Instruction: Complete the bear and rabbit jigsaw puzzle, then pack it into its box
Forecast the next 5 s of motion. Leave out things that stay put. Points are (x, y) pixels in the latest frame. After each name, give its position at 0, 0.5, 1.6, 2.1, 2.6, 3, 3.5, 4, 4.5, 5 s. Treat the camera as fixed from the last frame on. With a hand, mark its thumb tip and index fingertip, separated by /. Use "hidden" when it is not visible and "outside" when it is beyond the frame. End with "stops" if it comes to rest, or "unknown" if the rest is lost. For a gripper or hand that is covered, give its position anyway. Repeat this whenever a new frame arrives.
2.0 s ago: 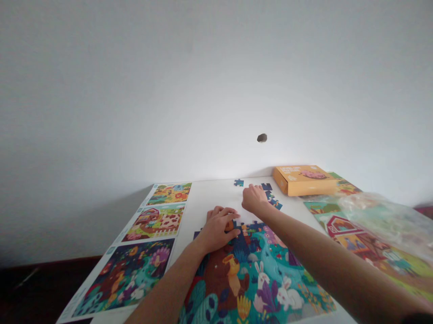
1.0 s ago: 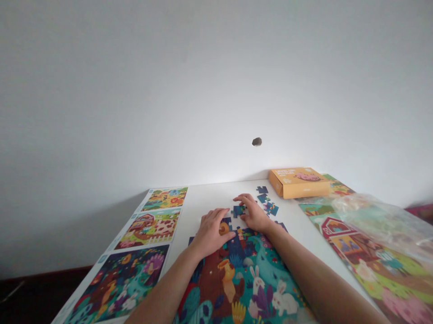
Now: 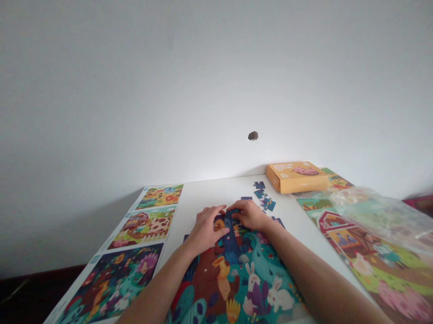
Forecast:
dark blue patterned jigsaw piece: hidden hidden (255, 213) (253, 210) (251, 207) (248, 208) (246, 212) stops
left hand: (225, 229)/(227, 207) (227, 230)/(229, 211) (228, 227)/(230, 226) stops
right hand: (234, 216)/(226, 212) (234, 219)/(230, 213) (257, 190)/(254, 187) (249, 200)/(248, 192) (251, 206)/(254, 195) (246, 207)/(256, 205) (246, 210)/(251, 206) (243, 214)/(251, 208) (246, 206)/(246, 205) (244, 208)/(243, 207)

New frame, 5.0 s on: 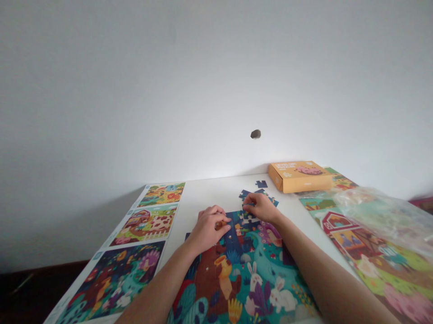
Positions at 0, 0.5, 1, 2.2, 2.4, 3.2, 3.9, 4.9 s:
blue jigsaw piece with teal and orange marks: hidden hidden hidden (271, 204) (271, 204) (273, 202) (260, 207) (256, 213)
navy blue jigsaw piece: (244, 194) (244, 194) (244, 194) (256, 191) (265, 187) (254, 199) stops
left hand: (229, 226)/(232, 223) (230, 226)/(231, 223) (240, 248)/(244, 220) unknown
right hand: (246, 207)/(245, 206) (244, 216)/(245, 204) (259, 201)/(255, 189) (259, 187)/(259, 190) (271, 183)/(270, 185) (269, 205)/(278, 201) (261, 202)/(258, 199) (257, 208)/(262, 205)

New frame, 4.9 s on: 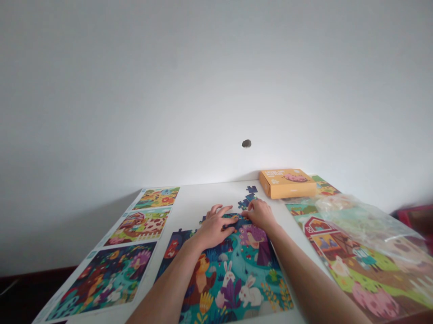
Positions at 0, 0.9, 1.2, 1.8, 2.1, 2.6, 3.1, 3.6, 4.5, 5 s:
blue jigsaw piece with teal and orange marks: (244, 218) (243, 217) (243, 216) (243, 215) (243, 215) (244, 214) (242, 213) (243, 213) (234, 206) (239, 214)
left hand: (234, 229)/(238, 222) (233, 227)/(235, 215) (233, 227)/(235, 216) (234, 227)/(236, 216) (234, 227)/(237, 217) (234, 227)/(237, 217) (234, 228)/(236, 217) (234, 228)/(236, 214) (228, 211)/(227, 210) (227, 218)/(233, 217)
right hand: (245, 213)/(250, 210) (243, 214)/(251, 211) (241, 218)/(250, 212) (239, 216)/(249, 210) (245, 208)/(250, 210) (247, 207)/(251, 215) (246, 213)/(245, 209) (245, 208)/(245, 204) (236, 213)/(238, 215) (248, 208)/(244, 209)

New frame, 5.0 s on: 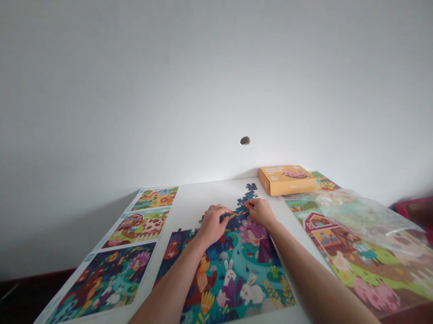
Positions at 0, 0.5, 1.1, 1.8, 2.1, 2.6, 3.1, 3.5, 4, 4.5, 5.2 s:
dark purple corner jigsaw piece: (250, 194) (250, 194) (250, 194) (250, 194) (250, 194) (253, 198) (257, 201) (256, 206) (256, 211) stops
right hand: (248, 205)/(244, 207) (242, 211)/(246, 209) (243, 213)/(250, 201) (249, 203)/(251, 198) (258, 203)/(254, 192) (255, 202)/(253, 193) (254, 200)/(258, 195) (254, 199)/(255, 200) (255, 206)/(254, 207) (254, 208)/(254, 207) (254, 199)/(252, 190)

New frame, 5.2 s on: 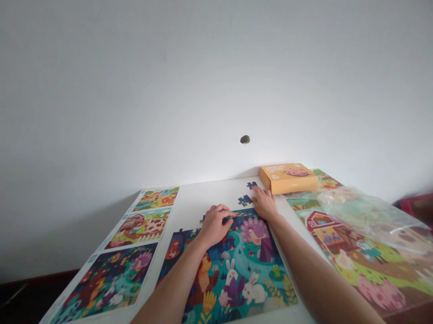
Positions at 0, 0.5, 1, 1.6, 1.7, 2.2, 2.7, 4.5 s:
navy blue jigsaw piece: (245, 200) (245, 200) (245, 200) (245, 200) (245, 200) (245, 200) (245, 200) (196, 207)
dark indigo jigsaw piece: (252, 184) (252, 184) (248, 193) (248, 195) (247, 194) (249, 195) (254, 197) (243, 203)
right hand: (255, 198)/(252, 189) (251, 196)/(250, 189) (250, 199)/(248, 190) (247, 202)/(249, 190) (248, 201)/(248, 193) (256, 201)/(248, 192) (257, 202)/(252, 192) (247, 207)/(244, 198)

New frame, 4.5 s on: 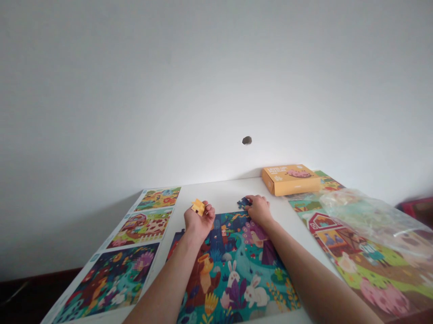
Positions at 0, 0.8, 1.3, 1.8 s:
dark indigo jigsaw piece: (244, 203) (244, 203) (240, 198) (215, 203)
left hand: (202, 203)/(204, 203) (230, 209)/(232, 207) (230, 210)/(229, 199) (215, 201)/(214, 205)
right hand: (249, 207)/(245, 199) (244, 206)/(249, 200) (241, 203)/(241, 202) (219, 245)/(230, 220)

